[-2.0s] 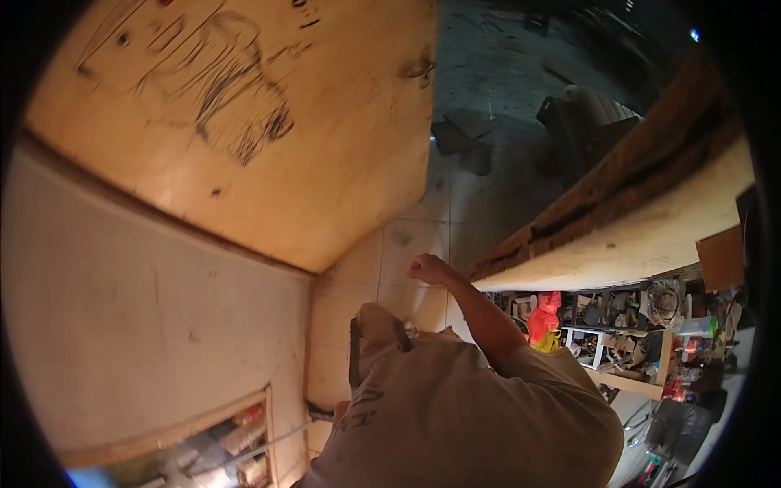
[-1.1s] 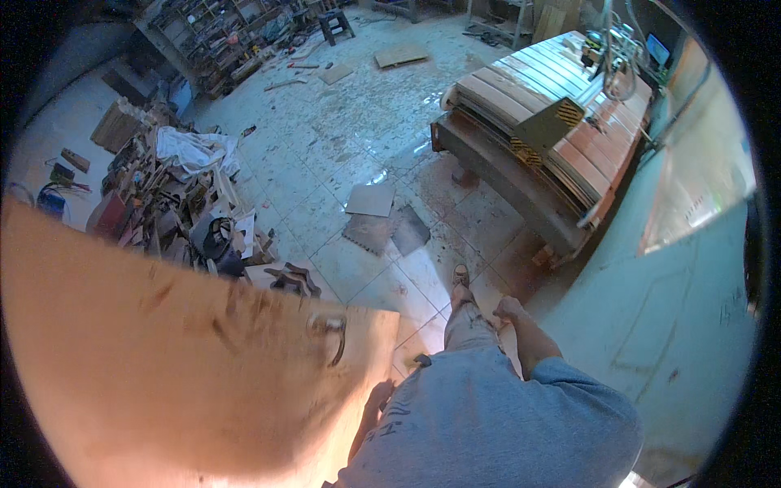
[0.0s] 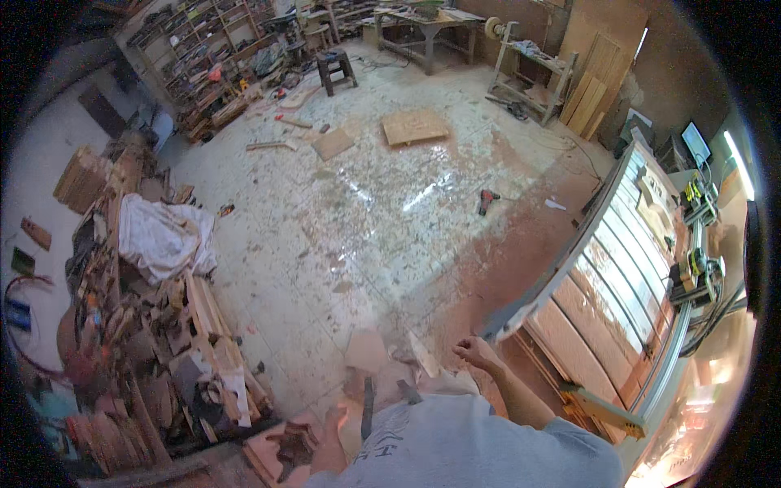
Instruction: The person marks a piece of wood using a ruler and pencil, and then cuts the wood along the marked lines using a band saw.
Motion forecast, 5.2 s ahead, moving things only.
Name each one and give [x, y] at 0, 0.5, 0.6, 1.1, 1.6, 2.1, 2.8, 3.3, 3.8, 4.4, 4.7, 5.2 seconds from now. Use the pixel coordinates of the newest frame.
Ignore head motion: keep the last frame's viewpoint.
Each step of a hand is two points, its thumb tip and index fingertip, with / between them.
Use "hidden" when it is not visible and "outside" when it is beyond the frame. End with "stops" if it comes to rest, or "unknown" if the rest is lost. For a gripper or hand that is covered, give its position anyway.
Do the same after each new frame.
long steel ruler: hidden hidden hidden hidden outside outside outside outside outside outside [415, 1] [421, 21]
left hand: [347, 404]/[350, 405] [329, 236]/[327, 240] [308, 225]/[307, 230] [305, 198]/[307, 203] [298, 103]/[298, 106] [315, 105]/[314, 108] [365, 29]/[365, 32] [407, 17]/[408, 18] [419, 26]/[420, 27] [409, 18]/[410, 19] [398, 18]/[397, 19] [400, 14]/[399, 15]
right hand: [457, 350]/[463, 351] [460, 309]/[467, 314] [445, 272]/[453, 278] [363, 122]/[368, 125] [400, 150]/[406, 154] [376, 51]/[380, 54] [395, 66]/[395, 68] [418, 38]/[419, 41] [412, 11]/[411, 15] outside [398, 0]/[399, 2] [408, 21]/[410, 23]

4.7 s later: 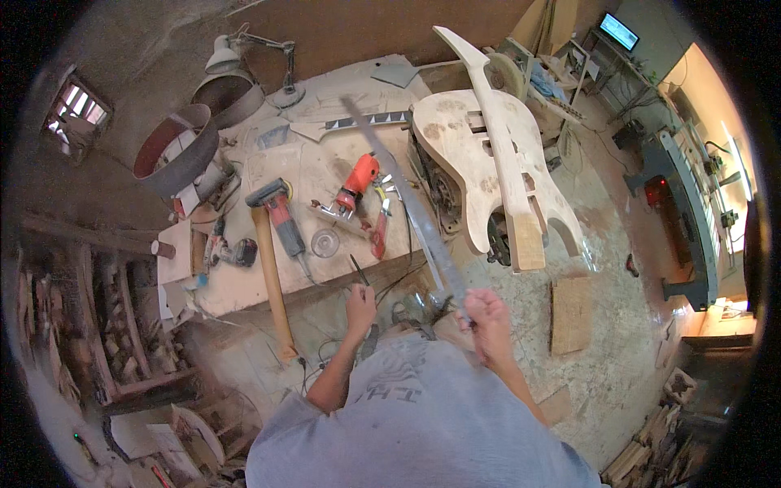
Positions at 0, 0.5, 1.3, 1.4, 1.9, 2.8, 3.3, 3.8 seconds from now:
pale wooden guitar neck: [502, 146] [502, 146] [502, 146] [502, 146] [510, 155] [493, 158] [496, 150] [498, 169]
long steel ruler: [410, 203] [422, 224] [437, 224] stops
black pencil: [359, 271] [360, 257] [561, 281] [540, 266] [546, 281] [563, 293] [540, 260] [564, 254]
left hand: [369, 288]/[367, 293] [371, 278]/[369, 283] [466, 256]/[467, 257] [472, 246]/[471, 249] [520, 249]/[520, 255] [497, 251]/[522, 252] [483, 242]/[492, 233] [498, 166]/[512, 160]
right hand: [471, 298]/[469, 295] [441, 268]/[441, 267] [530, 272]/[554, 252] [516, 262]/[548, 244] [530, 260]/[532, 248] [557, 267]/[553, 251] [521, 259]/[544, 234] [553, 260]/[573, 231]

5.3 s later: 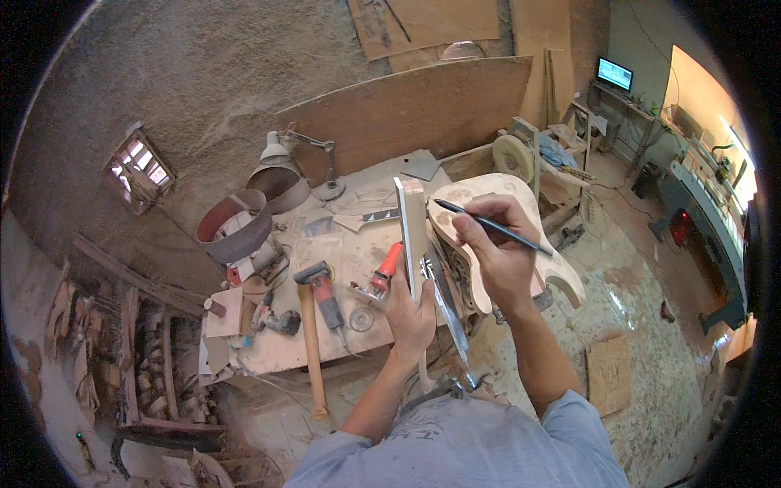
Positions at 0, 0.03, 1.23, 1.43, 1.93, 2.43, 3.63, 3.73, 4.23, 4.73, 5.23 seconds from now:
pale wooden guitar neck: [414, 259] [415, 259] [409, 259] [408, 259] [409, 260] [406, 260] [386, 264] [374, 268] [335, 311] [309, 362] [288, 459]
black pencil: [492, 226] [495, 220] [468, 202] [464, 202] [469, 202] [465, 211] [466, 282] [455, 294] [429, 338] [425, 319] [421, 301]
left hand: [428, 281]/[397, 256] [429, 281]/[398, 257] [425, 279]/[394, 256] [425, 279]/[392, 255] [427, 280]/[395, 257] [421, 280]/[397, 257] [402, 272]/[376, 253] [387, 273]/[362, 256] [347, 307]/[325, 302] [322, 360]/[301, 364] [297, 446]/[283, 453]
right hand: [465, 218]/[463, 205] [462, 215]/[459, 202] [438, 198]/[436, 193] [436, 200]/[435, 195] [439, 199]/[437, 194] [436, 210]/[434, 205] [440, 284]/[440, 281] [434, 302]/[434, 300] [434, 335]/[429, 327] [418, 315]/[412, 301] [394, 435]/[382, 424]

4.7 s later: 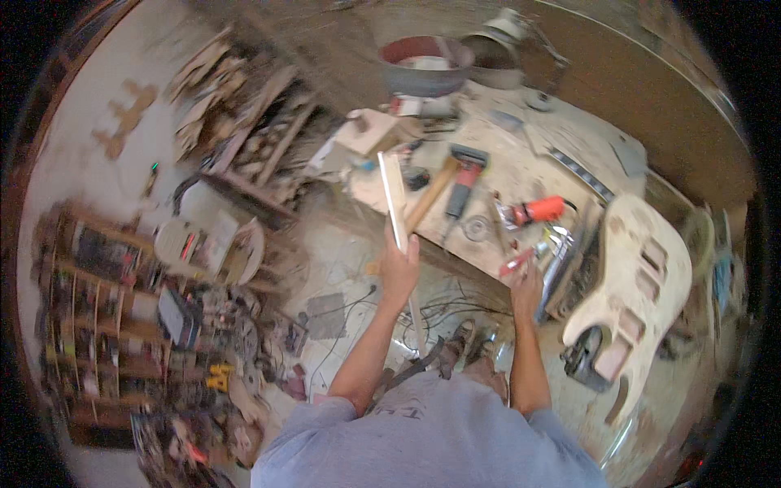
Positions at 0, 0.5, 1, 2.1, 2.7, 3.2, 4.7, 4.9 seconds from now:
pale wooden guitar neck: [399, 232] [316, 288] [269, 355] [202, 309] [237, 294] [245, 271] [243, 253] [242, 254]
black pencil: [522, 283] [534, 265] [534, 265] hidden hidden hidden hidden hidden
left hand: [412, 238]/[392, 226] [326, 288]/[311, 283] [243, 363]/[259, 349] [222, 309]/[222, 312] [243, 297]/[249, 309] [246, 268]/[257, 279] [239, 252]/[255, 257] [238, 251]/[255, 257]
right hand: [521, 275]/[528, 258] [406, 343]/[407, 326] [341, 371]/[348, 357] [267, 324]/[261, 308] [263, 273]/[266, 266] [235, 239]/[240, 234] [223, 242]/[226, 238] [222, 242]/[225, 238]

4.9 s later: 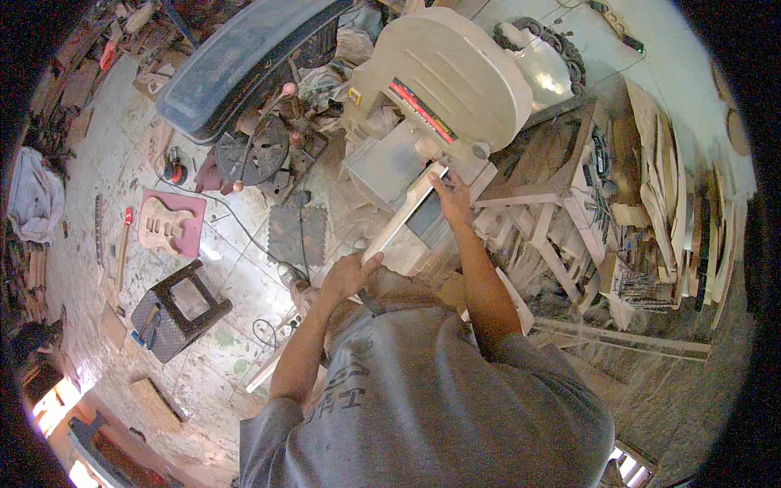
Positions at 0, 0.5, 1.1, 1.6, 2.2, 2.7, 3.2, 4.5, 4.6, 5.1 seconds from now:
left hand: [381, 255]/[366, 269] [380, 256]/[364, 266] [364, 271]/[361, 267] [367, 264]/[370, 261] [373, 257]/[366, 261] [374, 256]/[368, 260] [376, 257]/[368, 262] [381, 254]/[367, 264] stops
right hand: [432, 177]/[442, 169] [385, 161]/[407, 141] [349, 96]/[380, 91] [393, 198]/[393, 195] [432, 179]/[439, 171] [437, 181]/[443, 174] [438, 183]/[445, 175] [440, 185]/[447, 178] [439, 184]/[447, 175] [448, 186]/[447, 177]

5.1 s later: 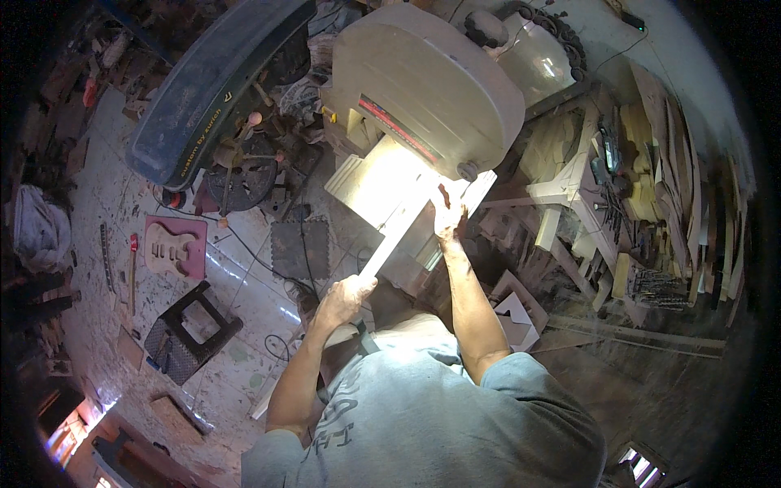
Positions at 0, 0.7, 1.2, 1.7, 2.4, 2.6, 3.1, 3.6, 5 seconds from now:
left hand: [373, 281]/[360, 290] [371, 282]/[364, 282] [374, 281]/[367, 281] [374, 282]/[370, 280] [372, 282]/[371, 278] [374, 282]/[373, 279] [375, 281]/[371, 281] stops

